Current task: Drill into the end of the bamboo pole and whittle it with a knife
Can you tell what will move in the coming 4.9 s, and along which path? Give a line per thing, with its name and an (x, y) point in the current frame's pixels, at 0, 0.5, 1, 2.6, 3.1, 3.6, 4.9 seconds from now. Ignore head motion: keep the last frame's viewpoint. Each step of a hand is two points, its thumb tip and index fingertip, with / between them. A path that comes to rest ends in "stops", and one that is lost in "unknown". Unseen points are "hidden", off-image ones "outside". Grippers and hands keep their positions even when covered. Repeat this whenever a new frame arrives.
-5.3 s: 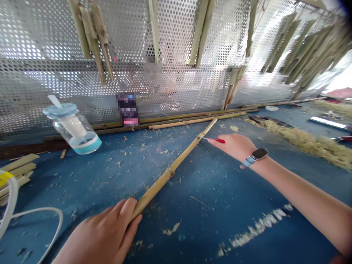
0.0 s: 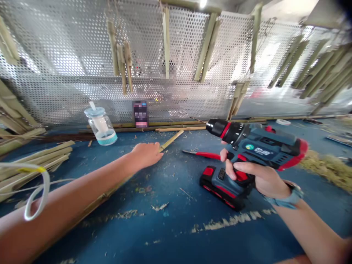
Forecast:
long bamboo pole: (107, 195) (163, 147) (138, 168) (107, 192) (154, 156) (151, 148) (151, 118)
gray and red cordless drill: (247, 155) hidden hidden (249, 157) (251, 156) (250, 157) (208, 148)
left hand: (160, 158)/(157, 151) (162, 158)/(159, 151) (123, 184)/(124, 183) (29, 246)/(59, 211) (149, 167)/(147, 161) (151, 156)/(146, 157) (149, 125)/(147, 123)

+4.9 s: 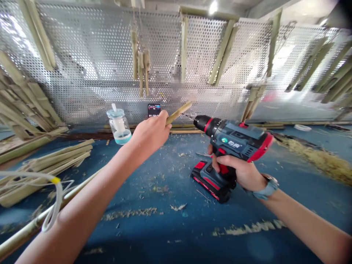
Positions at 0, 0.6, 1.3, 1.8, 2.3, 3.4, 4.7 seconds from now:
long bamboo pole: (171, 119) (173, 119) (178, 116) (175, 118) stops
right hand: (215, 155)/(210, 154) (219, 160)/(214, 157) (218, 159)/(212, 158) (220, 160)/(214, 160) (218, 161)/(213, 162) (218, 161)/(212, 161) (217, 160)/(223, 171)

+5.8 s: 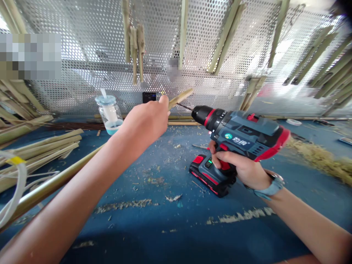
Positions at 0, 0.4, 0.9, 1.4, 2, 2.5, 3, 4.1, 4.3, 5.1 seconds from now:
right hand: (215, 153)/(212, 156) (214, 152)/(214, 156) (214, 152)/(217, 159) (215, 153)/(225, 165) (213, 152)/(223, 165) (214, 153)/(225, 165) (214, 152)/(215, 161) (215, 148)/(213, 159) (215, 147)/(214, 162) (216, 147)/(216, 163)

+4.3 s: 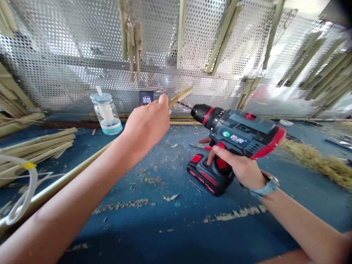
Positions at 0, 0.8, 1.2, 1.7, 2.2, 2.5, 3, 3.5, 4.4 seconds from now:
right hand: (213, 146)/(212, 161) (213, 146)/(213, 162) (212, 143)/(209, 149) (215, 143)/(216, 160) (213, 148)/(215, 167) (213, 147)/(218, 168) (211, 145)/(208, 152) stops

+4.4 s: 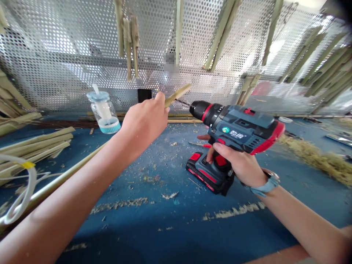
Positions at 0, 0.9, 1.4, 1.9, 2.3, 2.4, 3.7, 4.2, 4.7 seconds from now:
long bamboo pole: (168, 101) (166, 102) (170, 103) (174, 101) (172, 99) (174, 98) (176, 98) (178, 96) (179, 96)
left hand: (165, 110)/(161, 106) (163, 110)/(159, 106) (166, 111)/(162, 110) (172, 108)/(168, 108) (171, 105)/(167, 107) (171, 105)/(167, 106) (169, 108)/(166, 104) (169, 107)/(168, 98) (170, 108)/(168, 102)
right hand: (212, 142)/(206, 151) (214, 145)/(207, 143) (213, 145)/(206, 143) (214, 146)/(207, 143) (213, 146)/(206, 144) (212, 146)/(205, 144) (212, 144)/(207, 144) (212, 146)/(206, 143) (212, 146)/(208, 147)

